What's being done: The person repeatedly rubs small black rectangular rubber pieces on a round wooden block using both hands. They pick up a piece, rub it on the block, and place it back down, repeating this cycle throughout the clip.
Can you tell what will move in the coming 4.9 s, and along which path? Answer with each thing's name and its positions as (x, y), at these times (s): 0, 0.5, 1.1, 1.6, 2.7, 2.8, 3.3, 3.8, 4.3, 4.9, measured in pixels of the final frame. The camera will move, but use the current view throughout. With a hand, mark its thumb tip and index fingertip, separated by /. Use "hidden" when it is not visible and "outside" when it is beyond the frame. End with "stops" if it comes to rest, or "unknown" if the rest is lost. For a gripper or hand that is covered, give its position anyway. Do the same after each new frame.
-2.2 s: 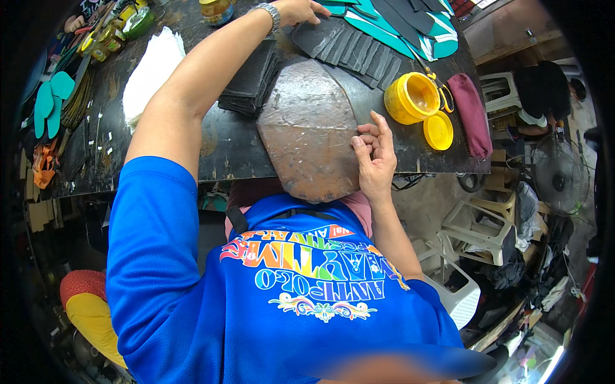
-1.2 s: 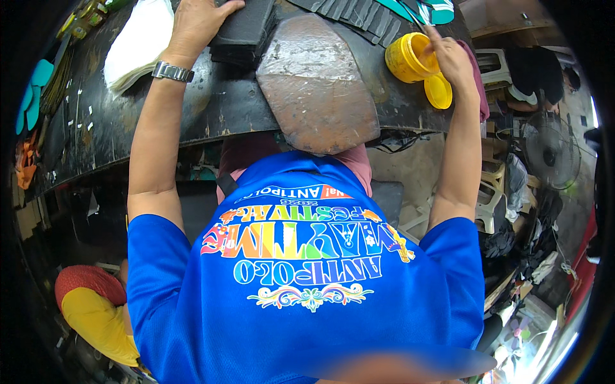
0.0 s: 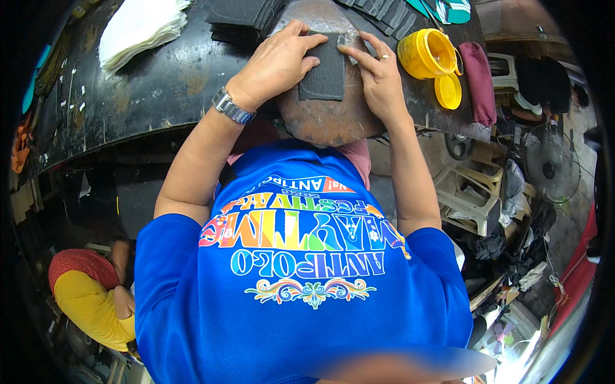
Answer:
black rectangular rubber piece: (323, 67) (320, 66) outside outside outside stops
black rectangular rubber piece: (238, 9) (238, 9) (238, 9) (238, 9) outside (299, 30) (320, 59) stops
left hand: (315, 59)/(324, 36) (315, 58)/(325, 37) outside outside outside (293, 15)/outside (316, 62)/(323, 34) stops
right hand: (361, 63)/(342, 47) (361, 108)/(341, 101) (359, 78)/(383, 48) (351, 77)/(376, 45) (447, 65)/(452, 65) (446, 82)/(451, 71) (374, 73)/(367, 55) (358, 46)/(345, 30) (357, 63)/(341, 46) (356, 109)/(341, 99)

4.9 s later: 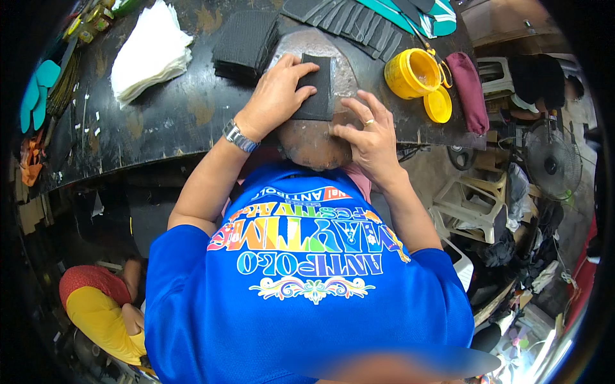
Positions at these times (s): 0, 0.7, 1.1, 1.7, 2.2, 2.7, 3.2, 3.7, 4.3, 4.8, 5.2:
black rectangular rubber piece: (314, 88) outside (293, 1) (293, 1) (293, 1) (293, 1) (293, 1) (293, 1) hidden hidden hidden
black rectangular rubber piece: (245, 38) (245, 38) (245, 38) (249, 38) (248, 40) (249, 29) (305, 84) (306, 85) (304, 84) outside (289, 1)
left hand: (311, 90)/(315, 68) outside outside (241, 32)/(229, 18) (241, 35)/(229, 22) (246, 28)/(236, 15) (303, 80)/(306, 64) (303, 80)/(307, 58) (304, 78)/(308, 60) outside outside
right hand: (350, 132)/(335, 124) (357, 107)/(370, 82) (388, 104)/(390, 90) (423, 49)/(430, 68) (425, 96)/(431, 97) (358, 112)/(360, 93) (344, 79)/(335, 65) (336, 77)/(321, 65) (336, 125)/(321, 121) (344, 99)/(357, 69) (339, 100)/(353, 70)

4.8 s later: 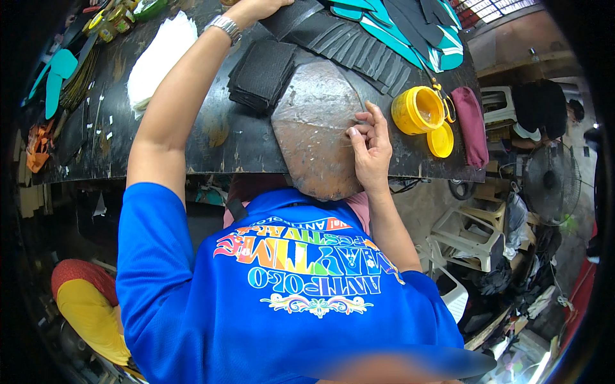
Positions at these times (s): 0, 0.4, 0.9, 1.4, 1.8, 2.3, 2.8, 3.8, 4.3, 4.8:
black rectangular rubber piece: (291, 16) (306, 28) (299, 26) (299, 26) (299, 26) (299, 26) (299, 26) (299, 26) (299, 26) hidden
black rectangular rubber piece: (262, 68) (262, 68) (262, 68) (266, 66) (309, 98) (327, 124) (320, 108) (331, 114) stops
left hand: (292, 3)/outside (307, 20)/(314, 14) (253, 57)/(249, 39) (257, 59)/(253, 43) (297, 86)/(300, 63) (322, 122)/(325, 95) (314, 118)/(313, 91) (325, 119)/(330, 100) (325, 118)/(331, 95) (325, 118)/(330, 95)
right hand: (351, 133)/(366, 104) (347, 133)/(362, 104) (431, 112)/(431, 108) (428, 87)/(433, 107) (434, 118)/(438, 137) (360, 129)/(377, 97) (334, 109)/(358, 75) (363, 110)/(359, 97) (359, 107)/(349, 93) (351, 149)/(338, 137)

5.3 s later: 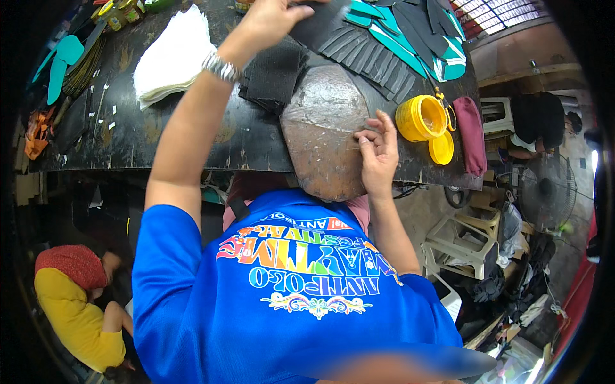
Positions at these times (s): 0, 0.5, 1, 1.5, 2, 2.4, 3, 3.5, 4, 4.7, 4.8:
black rectangular rubber piece: (320, 21) (306, 26) (302, 25) (302, 25) (302, 25) (302, 25) (302, 25) (302, 25) hidden hidden hidden
black rectangular rubber piece: (273, 74) (273, 74) (273, 74) (274, 72) (332, 131) (332, 130) (329, 131) (331, 113) (296, 18) (289, 23) (289, 23)
small glass jar with yellow lid: (244, 5) (244, 5) (244, 5) (244, 5) (244, 5) (244, 5) (244, 5) (244, 5) (244, 5) outside outside
left hand: (309, 18)/(321, 5) (298, 18)/(311, 11) (275, 72)/(264, 49) (274, 75)/(266, 50) (328, 125)/(338, 110) (326, 126)/(334, 106) (325, 123)/(335, 104) (322, 101)/(335, 86) (290, 6)/(301, 2) (262, 3)/outside outside
right hand: (362, 140)/(376, 111) (355, 138)/(372, 111) (434, 113)/(433, 110) (443, 92)/(441, 104) (391, 131)/(381, 130) (356, 121)/(354, 106) (336, 171)/(338, 151) (357, 166)/(362, 144) (352, 145)/(371, 119) (357, 148)/(378, 122) (358, 150)/(378, 123)

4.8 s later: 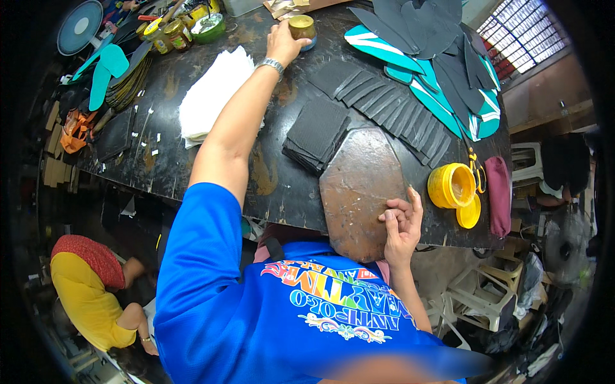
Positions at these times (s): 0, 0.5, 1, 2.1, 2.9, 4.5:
black rectangular rubber piece: (318, 128) (318, 128) (318, 128) (309, 136) (374, 200) (326, 73)
small glass jar with yellow lid: (303, 33) (323, 15) (322, 18) hidden hidden hidden
left hand: (310, 42)/(289, 21) (327, 21)/outside (308, 44)/(309, 33) (310, 130)/(296, 102) (374, 193)/(384, 176) (325, 59)/(339, 51)
right hand: (388, 213)/(410, 188) (390, 218)/(414, 195) (392, 210)/(413, 185) (461, 170)/(467, 168) (424, 213)/(426, 211) (373, 228)/(395, 208)

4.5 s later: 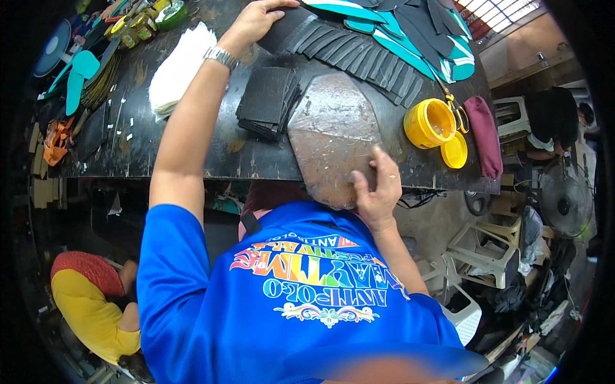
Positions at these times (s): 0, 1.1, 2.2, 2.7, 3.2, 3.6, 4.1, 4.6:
black rectangular rubber piece: (265, 94) (264, 94) (335, 129) (339, 138) stops
left hand: (283, 18)/(296, 10) (258, 76)/(259, 63) (334, 103)/(340, 91) (346, 128)/(352, 106) stops
right hand: (355, 175)/(374, 149) (438, 101)/(445, 106) (425, 131)/(430, 149) (366, 126)/(363, 110) (375, 151)/(375, 134) (443, 97)/(451, 102) (456, 113)/(463, 116) (364, 127)/(363, 111)

